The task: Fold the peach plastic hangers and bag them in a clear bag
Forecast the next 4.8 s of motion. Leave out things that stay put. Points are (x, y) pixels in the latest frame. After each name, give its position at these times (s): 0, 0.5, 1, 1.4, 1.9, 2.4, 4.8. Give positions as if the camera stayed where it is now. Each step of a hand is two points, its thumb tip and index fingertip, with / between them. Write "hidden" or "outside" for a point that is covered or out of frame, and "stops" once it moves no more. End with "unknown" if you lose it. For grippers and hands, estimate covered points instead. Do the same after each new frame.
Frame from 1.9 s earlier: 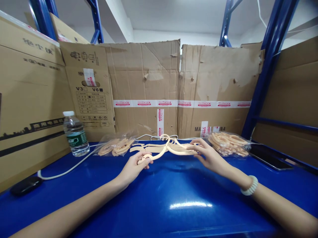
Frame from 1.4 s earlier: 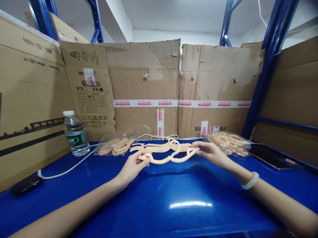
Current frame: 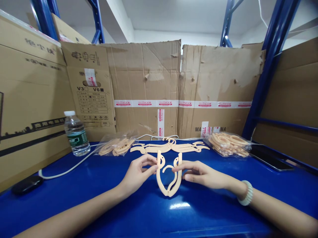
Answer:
left hand: (159, 166)/(157, 165) (163, 176)/(167, 165) (165, 189)/(173, 167) (163, 186)/(169, 167) (163, 185)/(169, 168) (162, 193)/(170, 167) unknown
right hand: (184, 178)/(173, 172) (185, 178)/(173, 169) (185, 182)/(173, 168) (186, 176)/(175, 163) (186, 176)/(174, 163) (184, 182)/(172, 162) (184, 178)/(173, 167)

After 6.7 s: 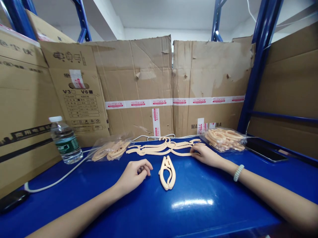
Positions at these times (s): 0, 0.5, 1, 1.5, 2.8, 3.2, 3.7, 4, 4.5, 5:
peach plastic folding hanger: (168, 150) (171, 145) (176, 137) (167, 148) (166, 147) (169, 154) (168, 170) (169, 169) (170, 168) (172, 165)
left hand: (144, 173)/(152, 171) (145, 171)/(152, 160) (147, 160)/(141, 149) (151, 161)/(151, 158) (151, 160)/(152, 159) (152, 161)/(151, 157) (154, 164)/(151, 159) (155, 163)/(151, 157) (160, 169)/(157, 161) (163, 179)/(168, 163)
right hand: (192, 153)/(192, 155) (193, 152)/(195, 152) (195, 147)/(195, 145) (191, 157)/(188, 157) (193, 152)/(185, 142) (192, 149)/(185, 145) (188, 152)/(186, 147) (186, 157)/(188, 148) (184, 174)/(172, 160) (185, 171)/(173, 156)

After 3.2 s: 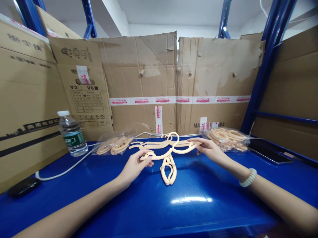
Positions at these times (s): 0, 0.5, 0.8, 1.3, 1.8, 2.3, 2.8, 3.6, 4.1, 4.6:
peach plastic folding hanger: (168, 170) (168, 170) (168, 170) (168, 170) (168, 170) (168, 170) (168, 170) (168, 170) (167, 168) (162, 165)
peach plastic folding hanger: (171, 151) (170, 165) (171, 165) (172, 163) (174, 160) (174, 161) (173, 161) (185, 164) (182, 168) (176, 164)
left hand: (154, 157)/(153, 153) (156, 159)/(154, 155) (157, 158)/(153, 153) (162, 164)/(160, 156) (165, 174)/(170, 159) (167, 177)/(172, 156) (164, 172)/(169, 151) (165, 186)/(175, 171) (165, 194)/(175, 183) (162, 188)/(169, 179)
right hand: (194, 147)/(187, 142) (190, 150)/(188, 145) (188, 154)/(190, 146) (185, 170)/(173, 156) (186, 167)/(175, 152) (186, 171)/(174, 155) (187, 170)/(175, 156) (185, 164)/(177, 156) (187, 187)/(176, 159) (180, 180)/(173, 161)

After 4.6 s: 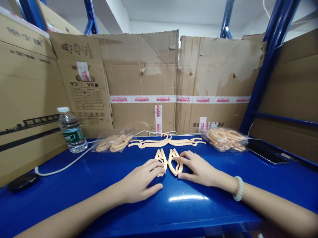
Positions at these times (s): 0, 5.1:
peach plastic folding hanger: (167, 142) (176, 133)
left hand: (160, 185)/(167, 177) (137, 127)/(135, 132)
right hand: (178, 177)/(172, 159) (192, 146)/(194, 147)

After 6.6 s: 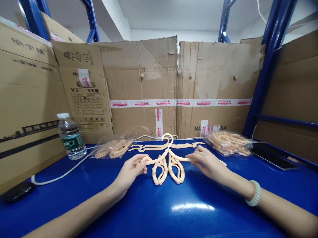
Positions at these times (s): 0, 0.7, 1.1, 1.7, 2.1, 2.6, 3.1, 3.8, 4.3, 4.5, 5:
peach plastic folding hanger: (168, 151) (168, 151) (167, 150) (168, 162) (170, 177) (169, 180) (169, 176) (171, 173) (174, 172) (188, 163) (188, 169)
left hand: (150, 162)/(149, 156) (150, 160)/(148, 156) (151, 160)/(149, 156) (151, 160)/(149, 155) (153, 160)/(151, 153) (160, 167)/(158, 157) (160, 173)/(155, 163) (163, 181)/(166, 164) (160, 185)/(163, 176) (158, 184)/(163, 176) (168, 215)/(176, 181)
right hand: (192, 160)/(187, 160) (195, 156)/(193, 156) (196, 156)/(190, 145) (193, 156)/(187, 151) (188, 163)/(186, 149) (183, 172)/(177, 176) (182, 180)/(170, 172) (184, 185)/(172, 170) (186, 180)/(175, 170) (189, 166)/(184, 161) (187, 185)/(181, 163)

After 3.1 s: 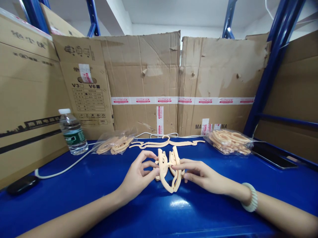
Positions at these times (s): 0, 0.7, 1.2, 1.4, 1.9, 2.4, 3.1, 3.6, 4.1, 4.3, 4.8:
peach plastic folding hanger: (160, 165) (160, 165) (160, 167) (161, 166) (158, 164) (155, 164) stops
peach plastic folding hanger: (175, 165) (175, 165) (175, 165) (175, 165) (174, 165) (170, 163) stops
peach plastic folding hanger: (170, 173) (172, 170) (175, 169) (189, 160) (188, 166) (184, 163) stops
left hand: (161, 169)/(157, 159) (164, 176)/(167, 161) (161, 181)/(164, 172) (159, 180)/(164, 172) (169, 209)/(177, 177) (164, 203)/(173, 174) (149, 174)/(158, 171) (150, 174)/(159, 170) (150, 173)/(158, 169) (150, 172)/(158, 167) (151, 161)/(148, 164)
right hand: (183, 176)/(171, 168) (185, 181)/(173, 166) (187, 176)/(176, 166) (189, 163)/(185, 158) (187, 181)/(181, 160) (184, 176)/(180, 153) (188, 175)/(181, 161) (186, 174)/(181, 161) (186, 175)/(182, 161) (186, 173)/(182, 161) (188, 167)/(184, 161)

